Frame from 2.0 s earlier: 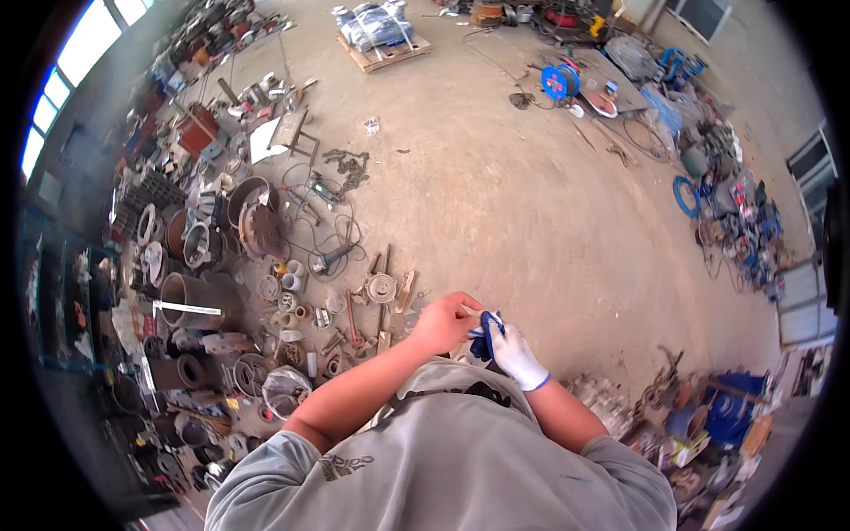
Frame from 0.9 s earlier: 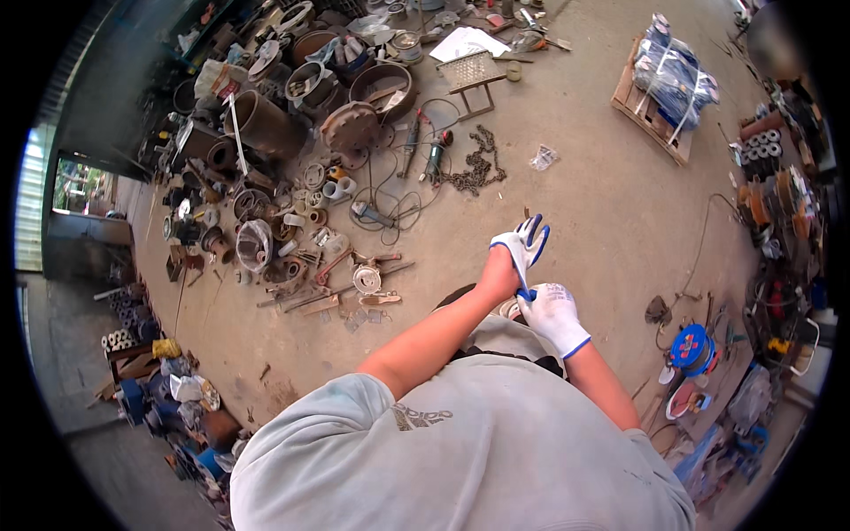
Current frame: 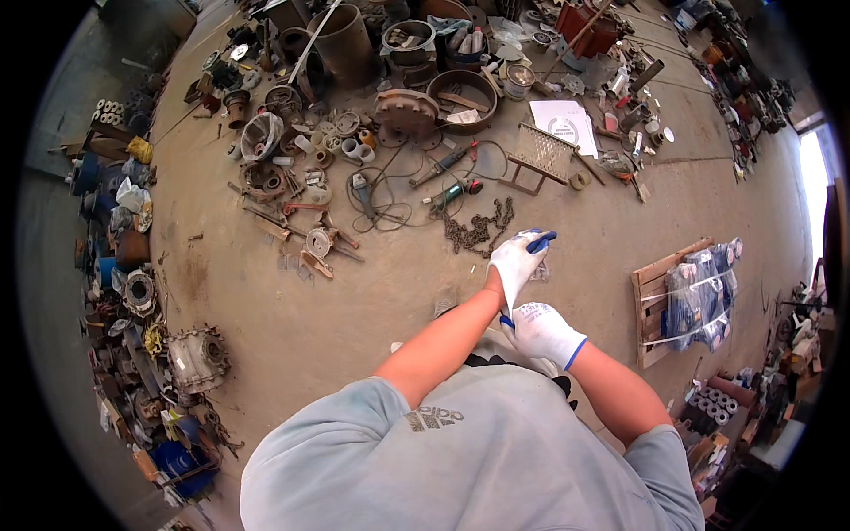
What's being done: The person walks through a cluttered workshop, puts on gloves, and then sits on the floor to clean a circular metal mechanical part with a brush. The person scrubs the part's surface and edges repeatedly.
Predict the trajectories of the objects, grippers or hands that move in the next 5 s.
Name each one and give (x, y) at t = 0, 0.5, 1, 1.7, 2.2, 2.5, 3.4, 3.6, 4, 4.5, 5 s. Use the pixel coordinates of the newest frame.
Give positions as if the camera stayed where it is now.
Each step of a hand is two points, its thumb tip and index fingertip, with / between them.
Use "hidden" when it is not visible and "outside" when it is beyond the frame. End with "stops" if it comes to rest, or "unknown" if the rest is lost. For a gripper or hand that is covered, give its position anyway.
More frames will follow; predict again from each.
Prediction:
clear plastic bag: (539, 272) (539, 272) (539, 272) (484, 282) (334, 311) (304, 327) (243, 276) (234, 267) (162, 222) (115, 194) (103, 154)
metal T-handle tap wrench: hidden hidden hidden hidden hidden hidden (321, 172) (295, 168) (181, 192) (122, 190) (109, 150)
left hand: (546, 242)/(544, 234) (473, 203)/(482, 195) (472, 276)/(484, 270) (449, 317)/(458, 326) (324, 317)/(349, 302) (307, 331)/(320, 328) (264, 265)/(272, 269) (234, 256)/(240, 255) (163, 223)/(171, 220) (122, 195)/(125, 193) (109, 155)/(111, 154)
right hand: (505, 321)/(518, 330) (528, 248)/(523, 255) (518, 314)/(519, 301) (494, 298)/(493, 296) (365, 324)/(363, 328) (321, 224)/(325, 213) (322, 169)/(325, 167) (297, 168)/(301, 168) (180, 188)/(185, 189) (121, 189)/(123, 194) (109, 146)/(110, 153)

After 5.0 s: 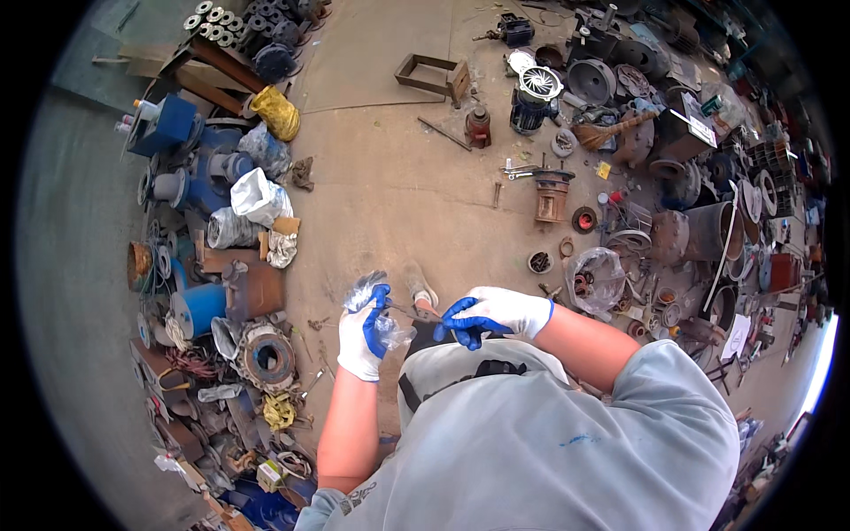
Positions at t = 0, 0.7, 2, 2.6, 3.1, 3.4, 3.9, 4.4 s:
clear plastic bag: (373, 303) (432, 34) hidden hidden hidden hidden hidden hidden
metal T-handle tap wrench: (424, 313) (454, 79) (563, 106) (557, 118) (547, 87) (546, 83) stops
left hand: (380, 291)/(381, 281) (429, 66)/(433, 70) (483, 117)/(485, 119) (491, 83)/(501, 85) (530, 88)/(546, 72) (534, 89)/(547, 77) (535, 88)/(546, 79) (540, 87)/(547, 82)
right hand: (449, 320)/(442, 335) (483, 79)/(471, 80) (569, 104)/(569, 107) (558, 115)/(560, 123) (542, 89)/(550, 86) (547, 87)/(550, 82) (542, 82)/(549, 83) (539, 79)/(548, 86)

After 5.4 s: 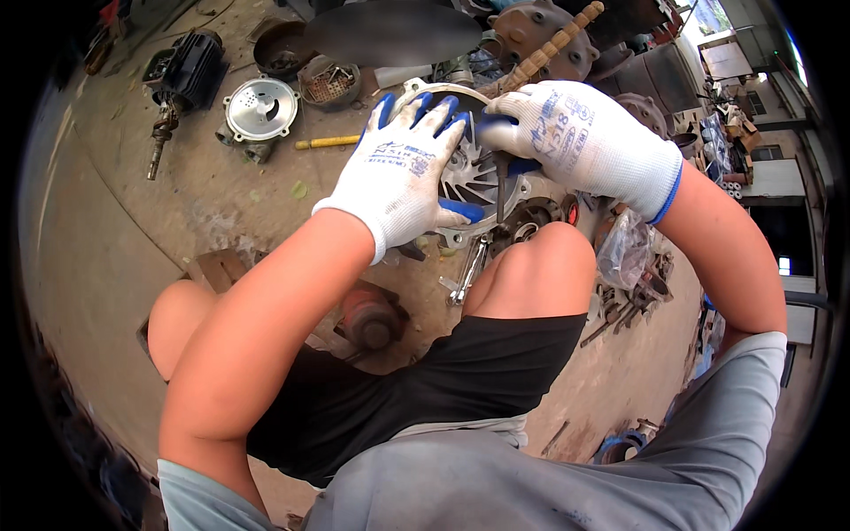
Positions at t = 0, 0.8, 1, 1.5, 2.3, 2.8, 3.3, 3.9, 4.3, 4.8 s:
metal T-handle tap wrench: (497, 139) (503, 162) (501, 166) (501, 156) (504, 150) (504, 158) (512, 171) (499, 163) (498, 174) (474, 145)
left hand: (464, 204)/(461, 113) (464, 206)/(454, 121) (463, 205)/(456, 126) (465, 208)/(470, 139) (466, 205)/(454, 112) (466, 207)/(455, 115) (465, 209)/(447, 124) stops
right hand: (533, 152)/(493, 128) (492, 156)/(506, 147) (489, 141)/(504, 137) (532, 130)/(533, 97) (512, 146)/(507, 105) (527, 150)/(494, 115) (520, 152)/(474, 116) (498, 128)/(520, 140) (476, 144)/(497, 138) (489, 159)/(494, 123)

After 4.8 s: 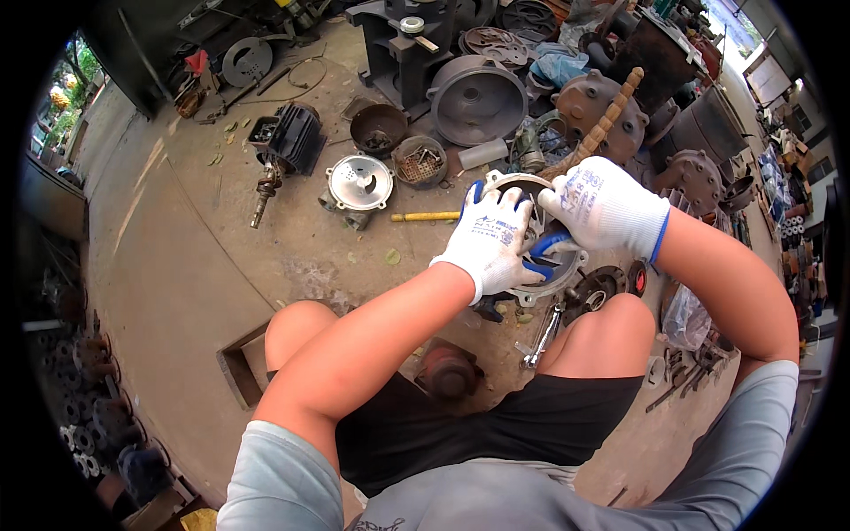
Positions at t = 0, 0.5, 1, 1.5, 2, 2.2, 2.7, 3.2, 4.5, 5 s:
metal T-handle tap wrench: (545, 223) (561, 230) (557, 219) (557, 224) (556, 228) (560, 223) (557, 226) (555, 230) hidden (554, 231)
right hand: (556, 234)/(559, 203) (543, 197)/(541, 180) (593, 280)/(580, 239) (528, 253)/(525, 230) (578, 204)/(583, 200) (588, 274)/(592, 261) (540, 252)/(532, 221) (558, 181)/(551, 201) (507, 239)/(536, 215) (589, 208)/(575, 215)

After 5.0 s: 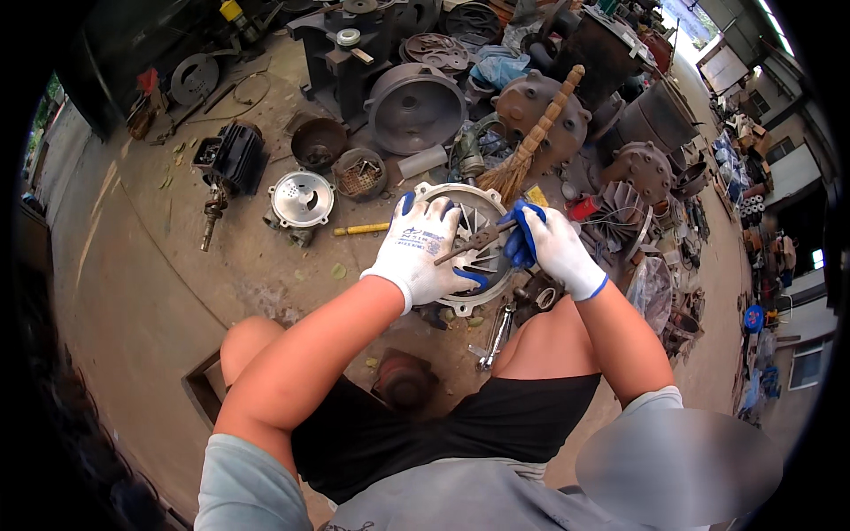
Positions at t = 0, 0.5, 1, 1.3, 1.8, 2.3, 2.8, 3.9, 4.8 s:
left hand: (474, 277)/(452, 209) (472, 273)/(457, 209) (452, 235)/(450, 197) (420, 226)/(415, 180) (417, 189)/(406, 148) (253, 96)/(276, 80) (184, 59)/(223, 20) (245, 65)/(281, 27) (527, 353)/(517, 339)
right hand: (520, 211)/(507, 220) (487, 300)/(498, 292) (366, 268)/(408, 243) (341, 243)/(379, 216) (306, 282)/(313, 254) (280, 242)/(306, 228) (316, 299)/(341, 294) (356, 358)/(368, 337) (590, 187)/(570, 164)

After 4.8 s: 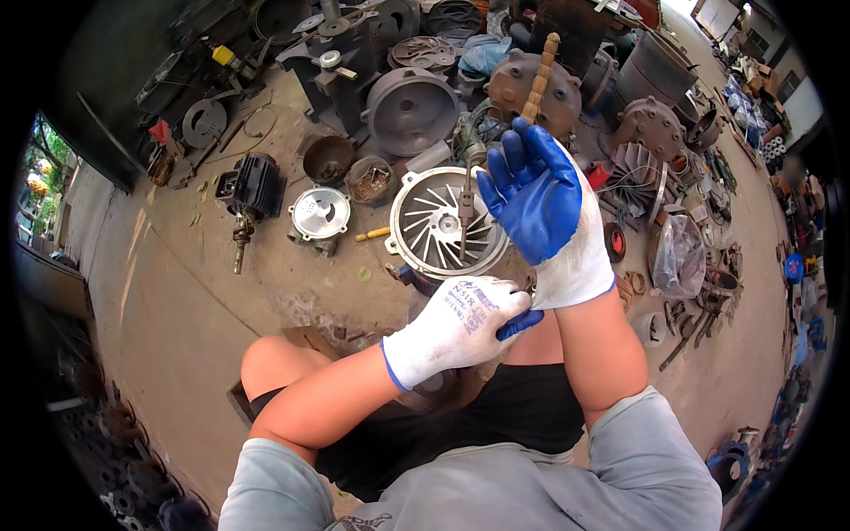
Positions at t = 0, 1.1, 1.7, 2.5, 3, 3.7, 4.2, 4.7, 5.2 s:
metal T-handle tap wrench: (466, 212) (468, 221) (456, 211) (468, 192) (454, 197) (455, 195) (445, 204) (474, 204) (473, 223)
left hand: (525, 317)/(514, 304) (439, 267)/(428, 191) (443, 279)/(425, 209) stops
right hand: (551, 139)/(524, 122) (484, 226)/(473, 196) (465, 220)/(477, 199) (455, 182)/(470, 152) (460, 204)/(457, 180) (447, 210)/(451, 180) (470, 216)/(464, 206) (460, 193)/(468, 189) (479, 226)/(475, 202)

